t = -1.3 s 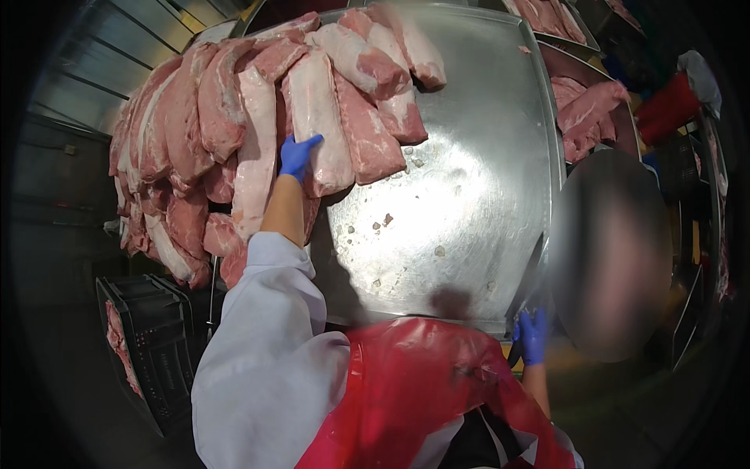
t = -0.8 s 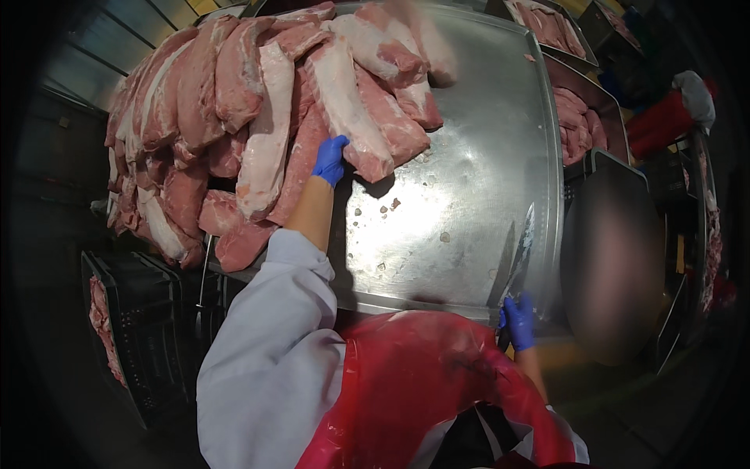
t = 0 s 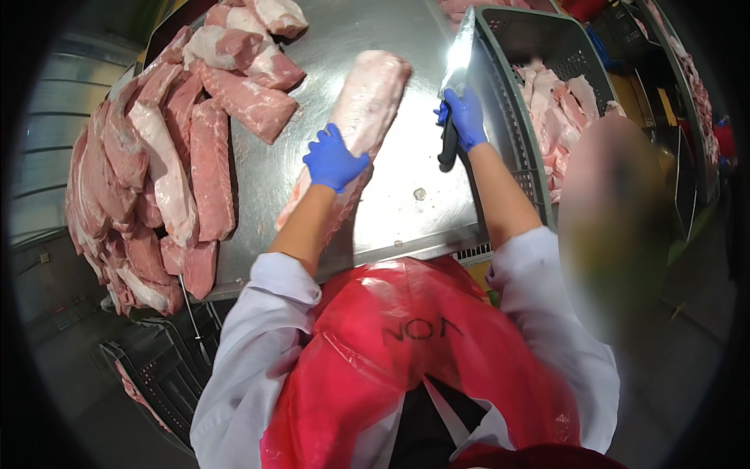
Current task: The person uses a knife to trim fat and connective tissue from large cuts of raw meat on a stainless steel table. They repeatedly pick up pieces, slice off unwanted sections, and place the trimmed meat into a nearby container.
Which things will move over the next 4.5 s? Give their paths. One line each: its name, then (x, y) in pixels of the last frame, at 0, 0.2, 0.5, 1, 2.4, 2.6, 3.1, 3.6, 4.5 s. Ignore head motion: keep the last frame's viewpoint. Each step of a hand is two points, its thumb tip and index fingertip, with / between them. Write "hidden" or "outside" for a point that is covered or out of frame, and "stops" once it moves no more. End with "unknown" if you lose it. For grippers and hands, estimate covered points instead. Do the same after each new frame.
large black-handled knife: (456, 80) (443, 113) (437, 140) (427, 111) (378, 134) (380, 132) (370, 155) (375, 291) (482, 175)
long pork loin with fat cap: (352, 135) (351, 138) (342, 138) (338, 130) (344, 137) (341, 137) (338, 152) (337, 155) (337, 160)
left hand: (368, 160)/(330, 126) (379, 112)/(331, 83) (352, 81)/(319, 66) (346, 73)/(322, 48) (361, 77)/(359, 52) (351, 128)/(344, 93) (342, 157)/(339, 124) (355, 141)/(333, 105) (337, 106)/(319, 99)
right hand: (443, 95)/(445, 91) (434, 135)/(439, 131) (433, 167)/(439, 163) (424, 129)/(432, 115) (376, 135)/(384, 100) (379, 143)/(387, 110) (367, 163)/(375, 126) (382, 310)/(385, 268) (484, 211)/(491, 169)

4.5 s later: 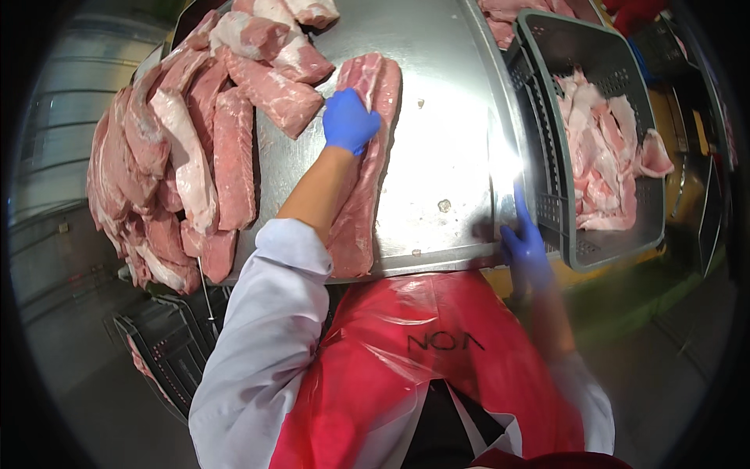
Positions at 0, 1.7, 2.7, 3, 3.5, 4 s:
large black-handled knife: (509, 193) (305, 303) (444, 166) (525, 170) (558, 198) (518, 186)
long pork loin with fat cap: (361, 162) (338, 190) (335, 187) (377, 226) (424, 198) (382, 120)
thin strip of trimmed meat: (364, 94) (183, 351) hidden hidden hidden hidden
left hand: (364, 104)/(346, 95) (101, 406)/(99, 399) (309, 233)/(317, 218) (222, 131)/(245, 113) (379, 222)/(384, 180) (382, 138)/(375, 93)
right hand: (506, 231)/(519, 187) (329, 310)/(299, 286) (437, 180)/(453, 140) (514, 190)/(539, 157) (542, 236)/(570, 196) (509, 208)/(525, 177)

